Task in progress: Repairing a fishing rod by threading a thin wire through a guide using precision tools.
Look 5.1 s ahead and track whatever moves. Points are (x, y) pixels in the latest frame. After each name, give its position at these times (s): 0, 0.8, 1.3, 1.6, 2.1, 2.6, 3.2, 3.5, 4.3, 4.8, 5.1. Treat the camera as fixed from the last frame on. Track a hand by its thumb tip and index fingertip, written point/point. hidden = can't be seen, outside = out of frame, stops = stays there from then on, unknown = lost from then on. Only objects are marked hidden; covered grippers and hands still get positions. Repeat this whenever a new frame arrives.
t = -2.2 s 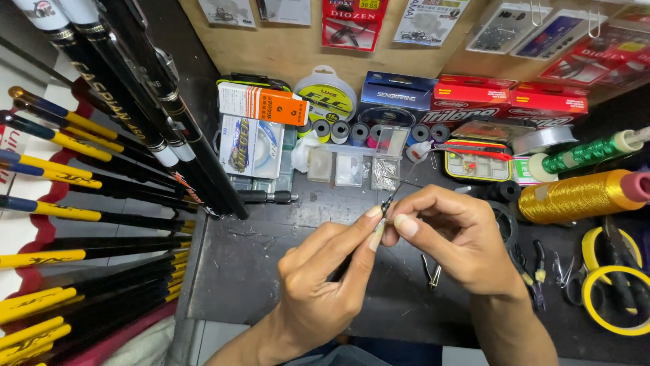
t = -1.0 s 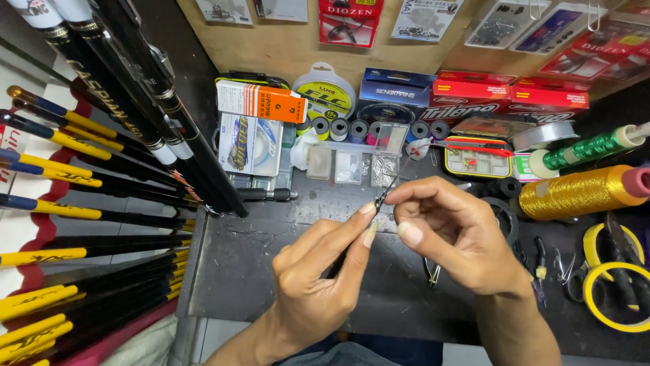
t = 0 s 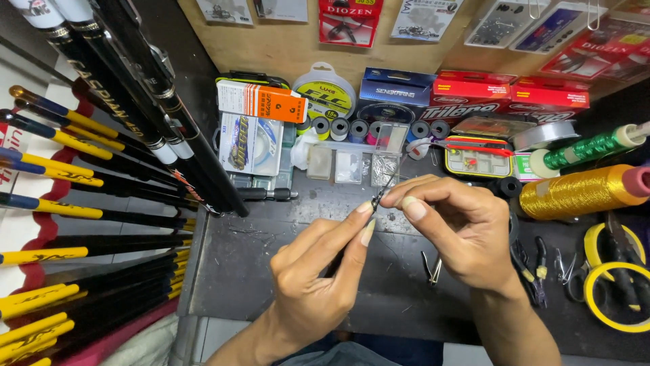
black fishing rod tip section: (375, 201) (364, 199) (352, 197) (336, 193) (339, 193) (344, 197) (340, 199) (343, 205) (374, 235) stops
thin wrapping thread: (387, 206) (382, 216) (356, 213) (354, 217) (400, 238) (382, 236) (410, 205) (411, 191) (380, 246) (379, 250) (381, 244)
left hand: (366, 229)/(364, 207) (356, 229)/(353, 204) (340, 227)/(339, 201) (328, 222)/(327, 201) (332, 224)/(328, 200) (336, 227)/(332, 204) (332, 229)/(327, 206) (338, 233)/(331, 213) (363, 263)/(364, 242) stops
right hand: (408, 204)/(400, 211) (402, 221)/(405, 233) (355, 244)/(346, 216) (374, 228)/(370, 239) (494, 227)/(466, 235) (445, 248)/(421, 240) (483, 188)/(483, 202) (474, 166)/(478, 174) (393, 251)/(378, 245) (387, 254)/(382, 256) (392, 247)/(388, 249)

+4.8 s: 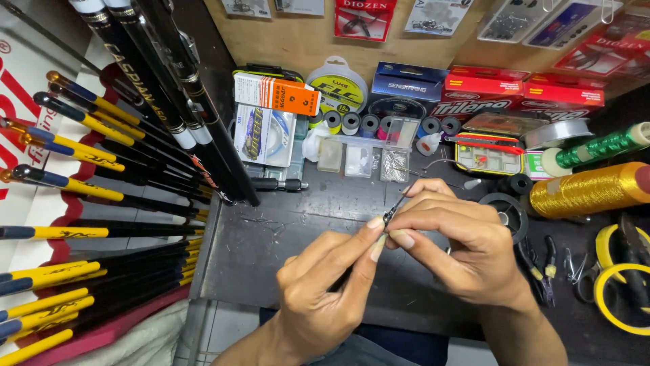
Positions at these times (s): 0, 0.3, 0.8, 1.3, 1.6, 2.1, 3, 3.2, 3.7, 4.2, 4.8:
black fishing rod tip section: (387, 218) (388, 216) (380, 209) (376, 207) (376, 207) (381, 210) (381, 210) (382, 210) (386, 213) (358, 197) (360, 205)
thin wrapping thread: (388, 232) (390, 227) (395, 223) (384, 222) (383, 222) (391, 219) (393, 214) (388, 224) (397, 220) (386, 220) (380, 213)
left hand: (375, 245)/(377, 223) (377, 243)/(378, 222) (369, 235)/(370, 216) (366, 233)/(367, 212) (366, 233)/(365, 212) (371, 236)/(371, 216) (369, 235)/(370, 215) (370, 236)/(371, 216) (374, 238)/(375, 218) (350, 224)/(349, 202) (352, 231)/(349, 209)
right hand: (396, 236)/(390, 239) (400, 230)/(396, 232) (425, 218)/(411, 228) (412, 222)/(403, 230) (413, 224)/(395, 228) (404, 213)/(397, 222) (410, 217)/(393, 213) (398, 226)/(392, 224) (410, 216)/(406, 226) (421, 227)/(425, 240) (420, 221)/(400, 192)

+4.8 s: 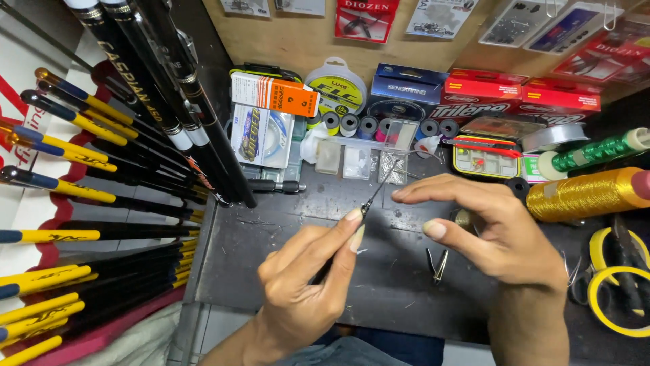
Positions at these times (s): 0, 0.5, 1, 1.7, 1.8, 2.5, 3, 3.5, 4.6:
black fishing rod tip section: (364, 209) (382, 216) (381, 216) (379, 215) (381, 215) (330, 199) (314, 200) (304, 203) (339, 222)
thin wrapping thread: (384, 219) (386, 230) (393, 225) (385, 232) (386, 230) (378, 210) (377, 213) (366, 215) (351, 229)
left hand: (355, 236)/(353, 214) (367, 243)/(371, 222) (368, 243)/(370, 222) (368, 241)/(369, 221) (370, 242)/(372, 221) (323, 227)/(321, 209) (308, 228)/(302, 209) (299, 231)/(291, 211) (332, 250)/(328, 230)
right hand: (424, 226)/(403, 196) (397, 231)/(387, 234) (412, 221)/(407, 228) (396, 242)/(389, 228) (398, 233)/(390, 230) (431, 202)/(439, 226) (438, 204)/(447, 221) (429, 217)/(437, 229) (357, 246)/(359, 220)

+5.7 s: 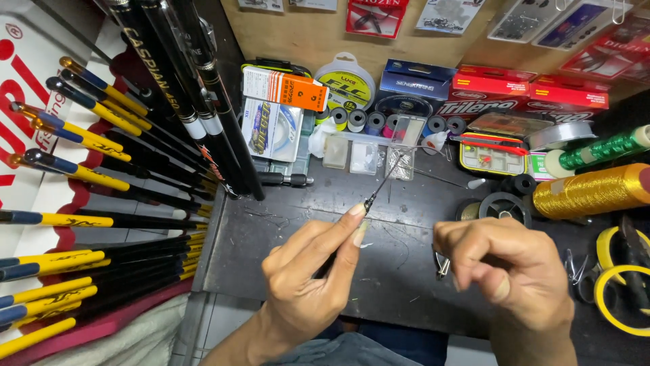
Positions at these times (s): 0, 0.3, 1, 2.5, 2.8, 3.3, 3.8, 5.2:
black fishing rod tip section: (367, 204) (356, 198) (360, 201) (405, 221) (407, 223) (411, 232) (408, 248) (410, 257)
thin wrapping thread: (411, 242) (428, 254) (395, 246) (414, 225) (419, 225) (445, 222) (450, 228) (436, 244)
left hand: (360, 232)/(356, 210) (349, 226)/(347, 204) (354, 228)/(350, 206) (389, 247)/(393, 228) (385, 246)/(398, 232) (396, 257)/(402, 239) (393, 277)/(401, 243) (427, 284)/(413, 258)
right hand: (490, 282)/(465, 289) (516, 301)/(508, 308) (431, 307)/(420, 270) (428, 226)/(418, 227) (437, 233)/(429, 234) (450, 248)/(446, 210) (461, 258)/(463, 206) (446, 256)/(447, 211)

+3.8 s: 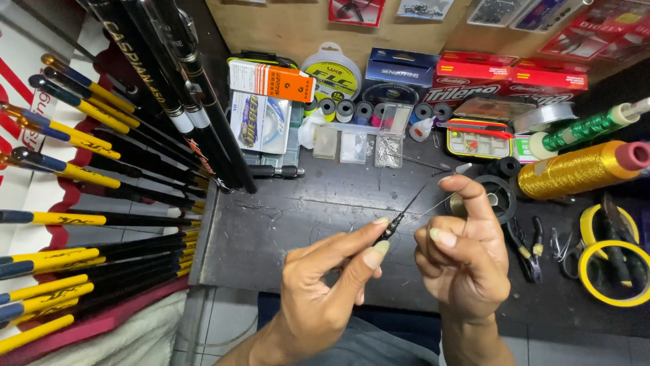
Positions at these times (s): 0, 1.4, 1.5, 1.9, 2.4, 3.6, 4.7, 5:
black fishing rod tip section: (391, 228) (395, 237) (394, 236) (398, 237) (379, 227) (398, 232) (407, 222) (411, 222)
metal nail clipper: (429, 241) (429, 241) (429, 241) (429, 241) (429, 241) (454, 254) stops
thin wrapping thread: (432, 207) (419, 224) (419, 225) (418, 235) (413, 223) hidden hidden hidden
left hand: (377, 256)/(384, 224) (411, 262)/(398, 238) (412, 256)/(401, 241) (415, 252)/(407, 246) (397, 235)/(393, 238) (408, 242)/(409, 233) (418, 235)/(413, 216) (420, 234)/(415, 218)
right hand: (443, 236)/(444, 187) (429, 236)/(430, 193) (432, 235)/(427, 194) (432, 232)/(422, 194) (437, 217)/(435, 205) (454, 285)/(496, 252) (443, 277)/(494, 261) (444, 277)/(494, 261)

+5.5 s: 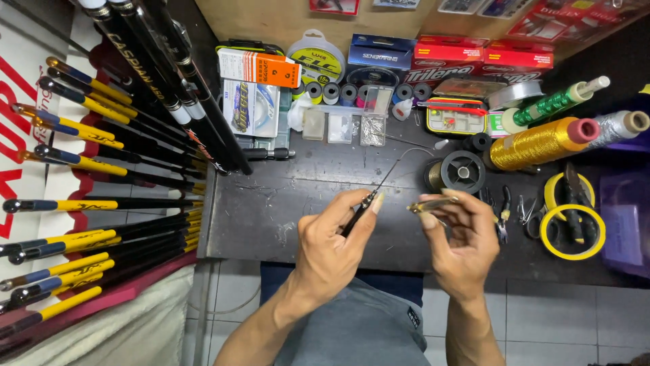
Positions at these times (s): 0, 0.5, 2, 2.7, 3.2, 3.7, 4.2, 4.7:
metal nail clipper: (432, 205) (409, 219) stops
left hand: (374, 210)/(374, 199) (372, 207)/(371, 203) (379, 222)/(355, 226) (377, 231)/(366, 225) (374, 231)/(365, 232) (374, 231)/(375, 225) (371, 230)/(373, 223) (369, 226)/(372, 227)
right hand: (423, 217)/(449, 196) (393, 216)/(410, 215) (418, 219)/(418, 223) (418, 221)/(418, 221) (424, 218)/(423, 218) (429, 217)/(428, 217) (430, 215)/(428, 215) (423, 213)/(423, 214)

